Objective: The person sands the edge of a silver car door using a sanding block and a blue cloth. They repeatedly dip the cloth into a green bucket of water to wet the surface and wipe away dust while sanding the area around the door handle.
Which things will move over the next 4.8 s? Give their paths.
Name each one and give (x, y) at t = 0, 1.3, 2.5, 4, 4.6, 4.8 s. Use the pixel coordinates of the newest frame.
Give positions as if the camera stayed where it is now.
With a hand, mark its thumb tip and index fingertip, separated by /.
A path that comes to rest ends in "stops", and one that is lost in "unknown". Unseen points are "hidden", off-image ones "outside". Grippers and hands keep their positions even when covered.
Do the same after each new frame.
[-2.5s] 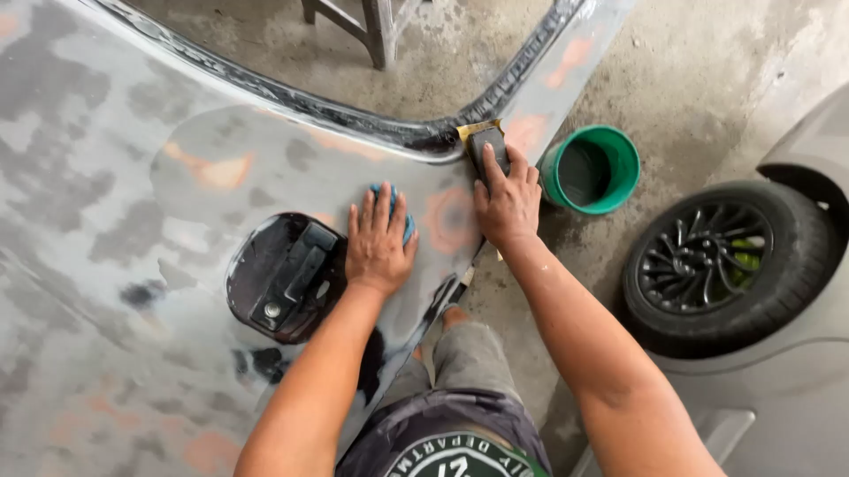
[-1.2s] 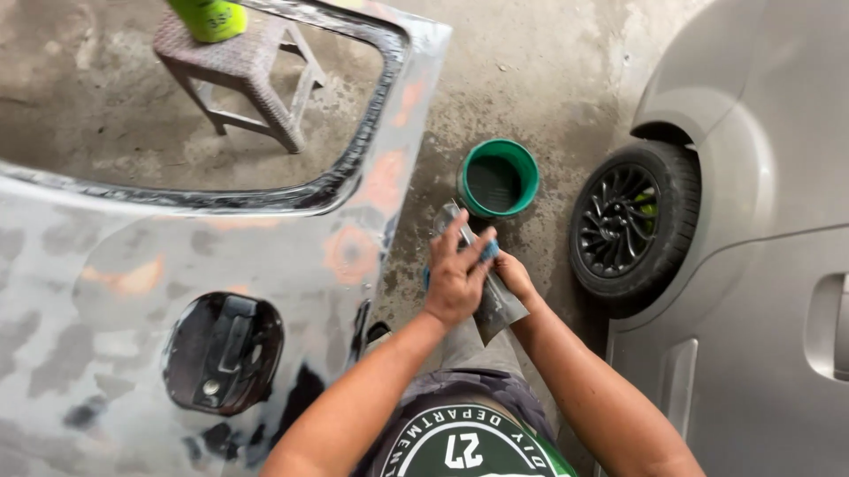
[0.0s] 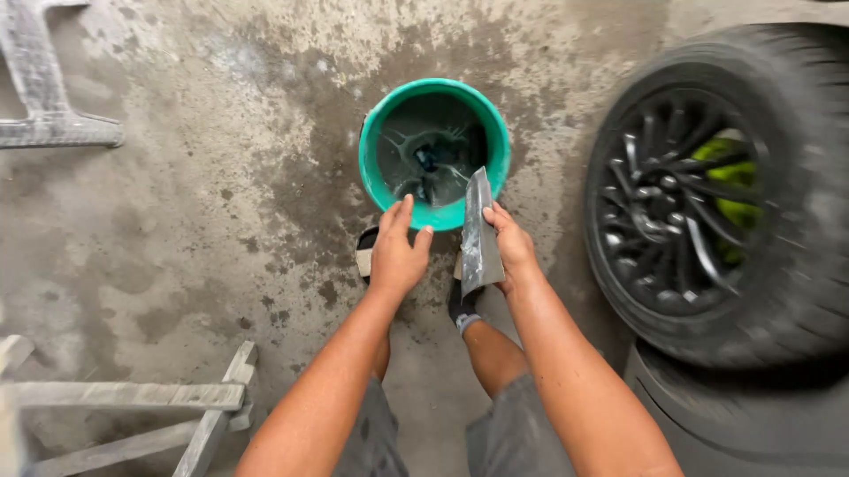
sanding block with sandpaper: (479, 233) (459, 244) (498, 306) outside outside outside
blue cloth: (426, 156) (440, 203) (464, 224) outside outside outside
left hand: (429, 230)/(406, 195) (425, 179)/(421, 176) (468, 217)/(451, 221) outside outside outside
right hand: (487, 211)/(484, 197) (463, 216)/(450, 203) (510, 277)/(487, 257) outside/(261, 454) outside outside

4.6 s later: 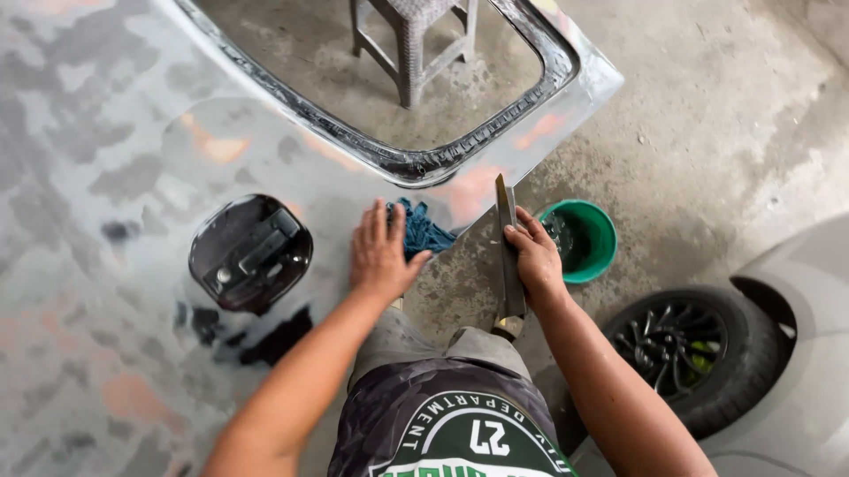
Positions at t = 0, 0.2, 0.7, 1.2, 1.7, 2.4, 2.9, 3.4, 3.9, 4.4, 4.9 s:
sanding block with sandpaper: (508, 249) (488, 253) (497, 245) (551, 249) (476, 209) (424, 262) (363, 273) (359, 280) (344, 267) (362, 275) (398, 252)
blue cloth: (419, 229) (436, 216) (383, 260) (516, 152) (340, 234) (303, 337) (305, 359) (292, 375) (362, 323) (477, 193) (498, 163)
left hand: (426, 249)/(397, 201) (448, 243)/(442, 200) (393, 284)/(391, 244) (522, 180)/(529, 146) (351, 254)/(341, 216) (302, 366)/(316, 335) (294, 391)/(303, 360) (352, 313)/(346, 261) (336, 294)/(353, 260) (361, 299)/(373, 270) (396, 282)/(410, 250)
right hand: (511, 229)/(514, 209) (492, 235)/(501, 216) (501, 229)/(511, 211) (557, 236)/(569, 218) (465, 207)/(479, 173) (416, 248)/(444, 225) (349, 259)/(399, 250) (301, 381)/(315, 345) (360, 366)/(342, 341) (455, 227)/(454, 196) (485, 183)/(478, 165)

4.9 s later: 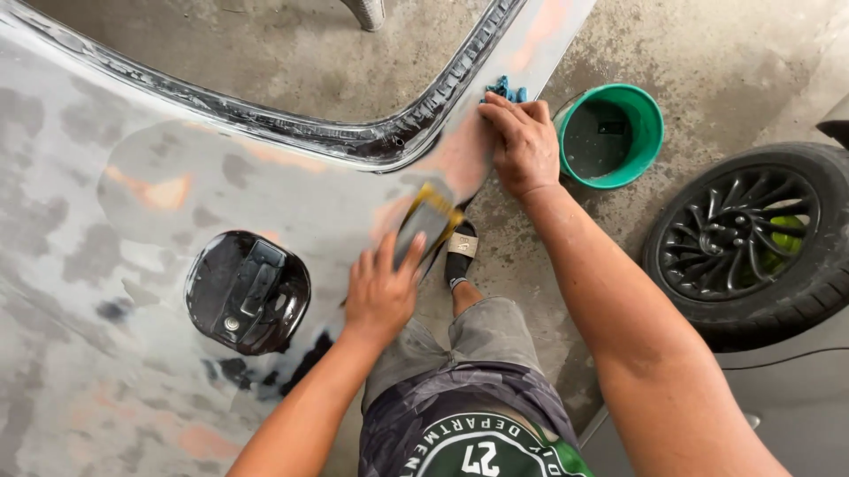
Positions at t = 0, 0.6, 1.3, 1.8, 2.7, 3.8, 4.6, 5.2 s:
sanding block with sandpaper: (409, 241) (399, 256) (392, 255) (379, 272) (421, 184) (427, 201) (459, 141) (481, 125)
blue cloth: (505, 94) (555, 68) (505, 86) (470, 160) (503, 126) (502, 197) (497, 248) (472, 260)
left hand: (416, 275)/(422, 236) (405, 288)/(412, 249) (420, 263)/(423, 226) (380, 295)/(385, 264) (434, 196)/(458, 160) (450, 203)/(467, 173) (479, 157)/(492, 115) (501, 134)/(516, 88)
right hand: (495, 125)/(480, 105) (593, 20)/outside (488, 121)/(495, 80) (461, 193)/(461, 163) (489, 156)/(486, 128) (499, 204)/(508, 186) (493, 257)/(497, 230) (480, 279)/(475, 245)

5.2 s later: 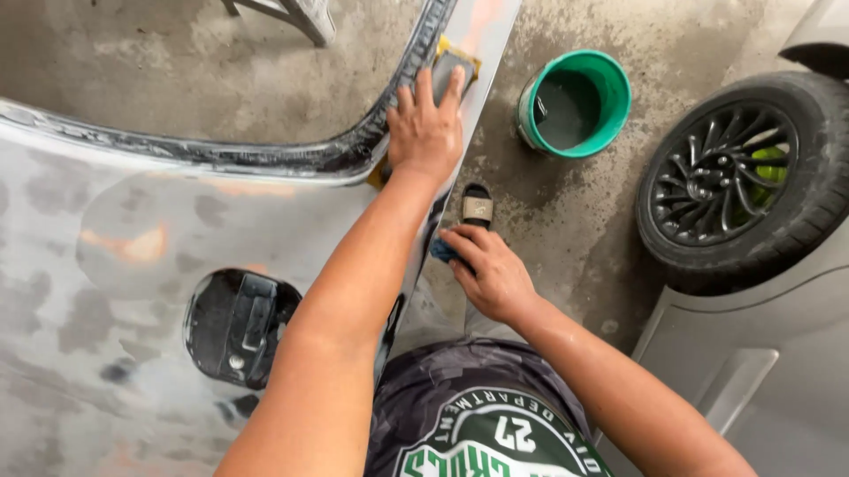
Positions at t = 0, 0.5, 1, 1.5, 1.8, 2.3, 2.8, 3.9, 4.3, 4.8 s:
sanding block with sandpaper: (430, 113) (413, 174) (392, 252) (424, 126) (374, 243) (372, 215) (414, 120) (376, 209) (381, 214) (429, 129)
blue cloth: (444, 249) (432, 256) (440, 250) (434, 231) (404, 270) (394, 280) (400, 276) (397, 283) (398, 285) (413, 274)
left hand: (452, 118)/(457, 69) (438, 178)/(444, 137) (412, 258)/(420, 222) (451, 133)/(460, 90) (396, 252)/(405, 217) (394, 223)/(404, 185) (436, 131)/(444, 85) (403, 210)/(411, 174) (410, 220)/(419, 181) (446, 130)/(461, 89)
right hand: (455, 266)/(444, 233) (445, 271)/(434, 244) (451, 267)/(442, 242) (442, 277)/(419, 258) (416, 322)/(389, 309) (414, 324)/(386, 310) (417, 322)/(389, 306) (419, 328)/(393, 314) stops

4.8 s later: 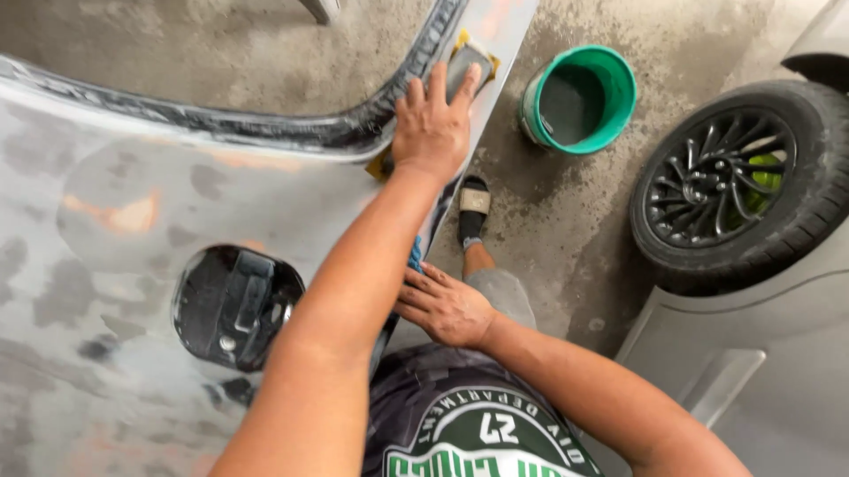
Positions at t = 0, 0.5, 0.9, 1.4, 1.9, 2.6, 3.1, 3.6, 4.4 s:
sanding block with sandpaper: (438, 109) (430, 139) (392, 232) (428, 150) (434, 125) (414, 130) (398, 211) (365, 263) (400, 195)
blue cloth: (415, 258) (401, 277) (404, 281) (398, 280) (405, 275) (516, 91) (471, 123) (471, 111) (477, 114)
left hand: (456, 110)/(473, 68) (459, 138)/(466, 97) (411, 241)/(428, 206) (447, 159)/(465, 117) (459, 130)/(472, 90) (432, 137)/(444, 94) (417, 210)/(432, 173) (388, 262)/(398, 227) (418, 191)/(430, 157)
right hand: (421, 319)/(389, 301) (419, 324)/(390, 310) (418, 324)/(394, 311) (414, 322)/(389, 310) (416, 320)/(387, 306) (513, 106)/(512, 87) (481, 136)/(473, 115) (484, 121)/(476, 99) (491, 117)/(485, 96)

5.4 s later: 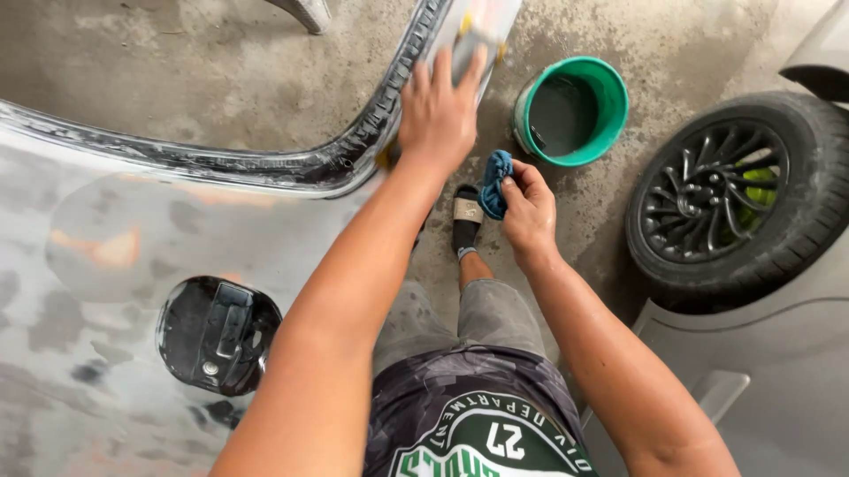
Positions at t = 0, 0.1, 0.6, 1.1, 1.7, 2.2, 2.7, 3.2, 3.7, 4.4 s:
sanding block with sandpaper: (446, 95) (420, 173) (436, 101) (376, 263) (402, 169) (441, 74) (376, 260) (387, 228) (399, 154) (407, 147)
blue cloth: (496, 183) (497, 181) (489, 189) (494, 194) (490, 187) (490, 200) (491, 190) (490, 193) (455, 162) (473, 154)
left hand: (464, 103)/(478, 54) (445, 176)/(452, 133) (456, 102)/(465, 55) (403, 261)/(409, 223) (430, 178)/(435, 129) (461, 82)/(472, 33) (399, 261)/(403, 227) (413, 231)/(418, 191) (420, 153)/(427, 114) (426, 146)/(437, 107)
right hand: (504, 180)/(498, 164) (505, 178)/(501, 163) (498, 181)/(493, 169) (505, 188)/(500, 173) (499, 184)/(493, 170) (501, 197)/(497, 182) (501, 185)/(495, 171) (499, 189)/(495, 173) (471, 151)/(469, 136) (483, 140)/(476, 128)

